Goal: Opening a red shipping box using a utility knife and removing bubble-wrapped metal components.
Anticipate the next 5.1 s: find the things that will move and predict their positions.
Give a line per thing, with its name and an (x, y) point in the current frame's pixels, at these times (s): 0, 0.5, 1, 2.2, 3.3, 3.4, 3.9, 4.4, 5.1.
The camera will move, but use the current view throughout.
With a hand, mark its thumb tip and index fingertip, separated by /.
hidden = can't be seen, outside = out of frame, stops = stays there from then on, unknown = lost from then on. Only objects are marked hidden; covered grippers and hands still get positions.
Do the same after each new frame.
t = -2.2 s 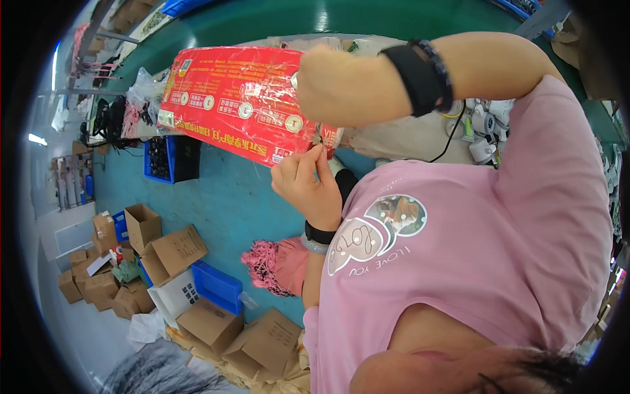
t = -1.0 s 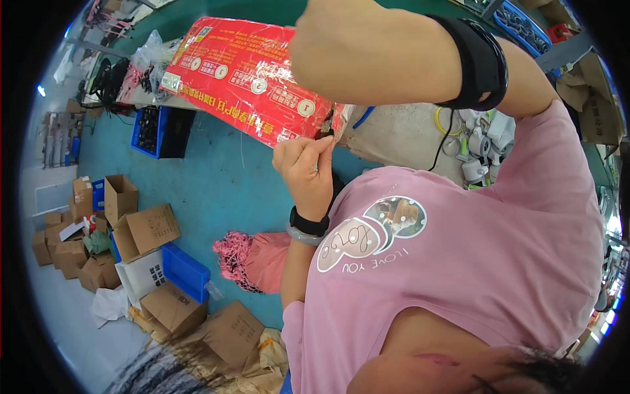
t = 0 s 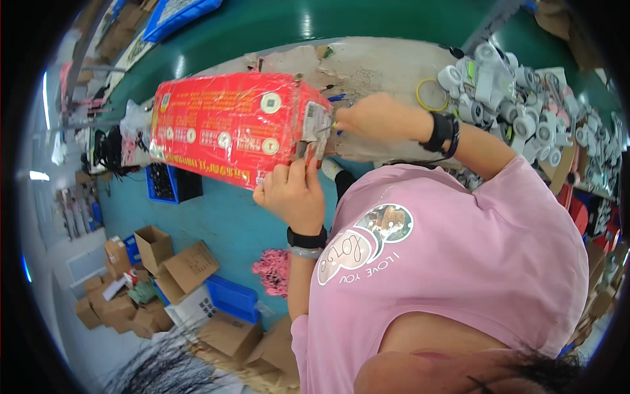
red cardboard shipping box: (239, 128) (253, 127) (255, 125) (251, 123) (231, 126) (231, 124) (231, 128) (233, 129) (227, 131)
small utility knife: hidden (318, 141) (342, 132) hidden (256, 52) (259, 53) (276, 56) (277, 63) (277, 72)
left hand: (314, 157)/(301, 159) (307, 167)/(299, 175) (321, 192)/(318, 186) (294, 164)/(277, 136) (350, 161)/(339, 134) (352, 162)/(345, 135) (353, 162)/(322, 130) (352, 159)/(358, 144) (351, 159)/(358, 141)
right hand: (336, 131)/(340, 120) (336, 150)/(336, 144) (347, 146)/(354, 143) (333, 126)/(341, 117) (292, 100)/(287, 93) (297, 92)/(291, 87) (304, 99)/(301, 92) (295, 124)/(289, 108) (304, 127)/(293, 111)

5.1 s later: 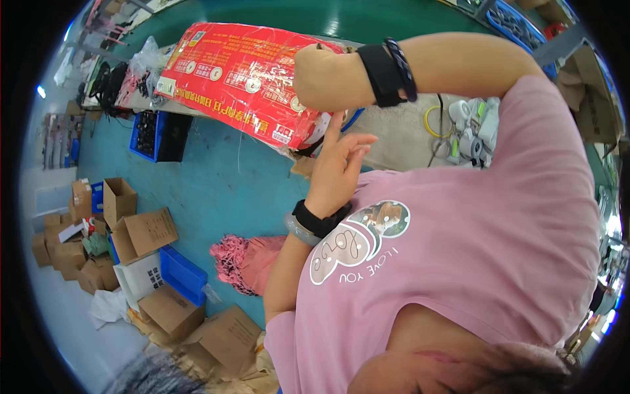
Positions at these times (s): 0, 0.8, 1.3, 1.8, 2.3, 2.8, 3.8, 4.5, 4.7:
red cardboard shipping box: (248, 86) (246, 84) (243, 85) (240, 84) (252, 84) (260, 90) (296, 76) (289, 58) (275, 49)
small utility knife: (319, 47) (336, 23) (350, 6) (357, 38) (363, 67) (367, 91) (319, 36) (388, 59) (413, 50)
left hand: (358, 151)/(369, 136) (357, 155)/(372, 145) (358, 139)/(330, 112) (376, 146)/(348, 111) (385, 165)/(357, 108) (338, 202)/(327, 185) (284, 91)/(313, 72) (260, 61)/(261, 53) (271, 66)/(266, 49)
right hand: (325, 106)/(319, 88) (332, 79)/(331, 73) (322, 75)/(319, 65) (349, 89)/(351, 80) (323, 72)/(334, 51) (363, 112)/(370, 87) (322, 53)/(326, 44) (379, 61)/(380, 65) (404, 49)/(411, 41)

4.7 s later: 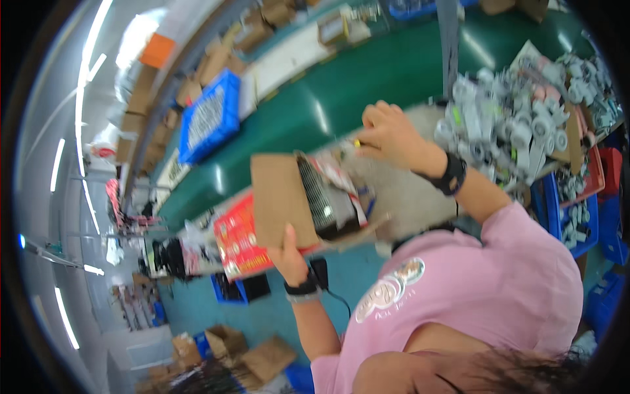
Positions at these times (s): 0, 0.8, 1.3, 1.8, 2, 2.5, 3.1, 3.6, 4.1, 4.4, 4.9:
red cardboard shipping box: (281, 212) (271, 223) (280, 222) (282, 229) (281, 229) (279, 224) (275, 232) (278, 236) (281, 237) (283, 235) (295, 223)
bubble-wrapped pack of metal components: (325, 199) (325, 199) (324, 189) (323, 195) (326, 192) (313, 186) (350, 207) (378, 205) (386, 203) (385, 204) (396, 210)
left hand: (287, 227)/(276, 214) (287, 219)/(283, 205) (282, 230)/(275, 214) (286, 231)/(279, 216) (282, 232)/(275, 217) (273, 221)/(267, 205) (289, 232)/(283, 214) (290, 233)/(290, 219) (292, 232)/(287, 215) (290, 231)/(285, 216) (281, 235)/(272, 218)
right hand: (356, 151)/(356, 137) (303, 146)/(301, 140) (355, 209)/(327, 213) (330, 216)/(319, 200) (334, 209)/(326, 181) (325, 212)/(328, 174) (370, 212)/(364, 163) (404, 198)/(394, 164) (414, 194)/(406, 167) (411, 194)/(403, 167) (415, 216)/(420, 187)

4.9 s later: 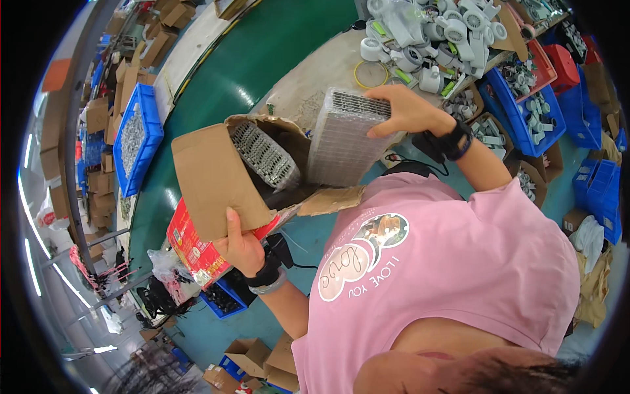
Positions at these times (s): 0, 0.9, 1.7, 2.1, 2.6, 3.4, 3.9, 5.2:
red cardboard shipping box: (239, 193) (244, 186) (226, 196) (221, 198) (225, 189) (238, 183) (233, 192) (223, 220)
bubble-wrapped pack of metal components: (346, 136) (319, 101) (345, 138) stops
bubble-wrapped pack of metal components: (266, 158) (266, 158) (253, 151) (263, 154) (337, 109) (330, 90) (320, 127) (320, 127)
bubble-wrapped pack of metal components: hidden hidden hidden hidden hidden (256, 173) (256, 173) (230, 202)
left hand: (228, 212)/(212, 198) (219, 231)/(198, 218) (234, 212)/(222, 199) (232, 202)/(225, 189) (229, 201)/(217, 188) (222, 214)/(208, 201) (197, 235)/(184, 221) (170, 274)/(155, 262)
right hand: (370, 134)/(364, 103) (350, 116)/(338, 111) (265, 186)/(262, 119) (280, 176)/(258, 121) (398, 107)/(382, 52) (370, 113)/(370, 97) (333, 185)/(330, 180) (284, 203)/(254, 202)

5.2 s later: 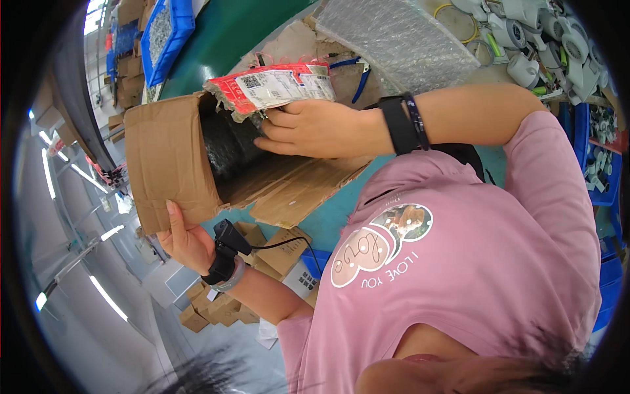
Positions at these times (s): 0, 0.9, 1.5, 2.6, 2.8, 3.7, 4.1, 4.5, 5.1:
red cardboard shipping box: (231, 148) (217, 153) (230, 139) (222, 158) (221, 159) (222, 160) (231, 154) (229, 139) (226, 159)
bubble-wrapped pack of metal components: (234, 143) (252, 157) (359, 167) (389, 36) stops
bubble-wrapped pack of copper-brown components: hidden hidden hidden (239, 145) (245, 145) (269, 145) (293, 202) (347, 176) (357, 36)
left hand: (168, 207)/(155, 193) (184, 191)/(174, 177) (200, 175)/(190, 159) (178, 207)/(168, 192) (180, 206)/(170, 191) (184, 203)/(172, 189) (201, 190)/(189, 172) (202, 182)/(192, 164) (183, 205)/(173, 191)
right hand: (301, 143)/(266, 137) (276, 178)/(268, 178) (553, 196)/(535, 188) (283, 169)/(274, 161) (254, 145)/(242, 141) (281, 156)/(272, 154) (370, 184)/(355, 209) (461, 166)/(468, 180) (445, 101)/(400, 66)

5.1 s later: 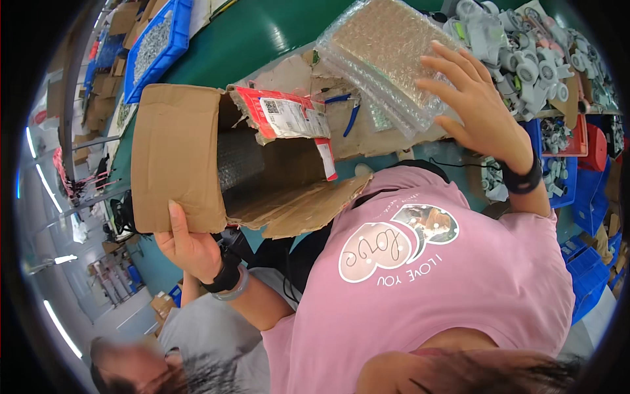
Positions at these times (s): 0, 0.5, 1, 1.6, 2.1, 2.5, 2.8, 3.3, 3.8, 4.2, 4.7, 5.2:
red cardboard shipping box: (234, 160) (227, 150) (234, 164) (230, 175) (220, 194) (164, 219) stops
bubble-wrapped pack of copper-brown components: (392, 57) (411, 71) stops
bubble-wrapped pack of metal components: (239, 160) (223, 172) (214, 180) (278, 189) (388, 83) (426, 10) (411, 3) (422, 43) outside (403, 32) (381, 21) (388, 24)
left hand: (171, 207)/(161, 190) (164, 212)/(154, 192) (156, 225)/(144, 205) (161, 222)/(153, 205) (157, 227)/(152, 212) (154, 299)/(135, 290) (315, 151)/(286, 107) (342, 51)/(336, 40) (242, 19)/(262, 12) (388, 71)/(349, 41) (395, 112)/(379, 88) (412, 112)/(388, 68)
right hand: (442, 113)/(417, 84) (221, 195)/(217, 190) (233, 176)/(225, 172) (293, 197)/(271, 188) (527, 88)/(532, 55) (532, 57)/(531, 35) (514, 25)/outside (501, 40)/(471, 28) (496, 53)/(522, 5) (459, 122)/(446, 72) (447, 85)/(436, 53) (452, 81)/(438, 53)

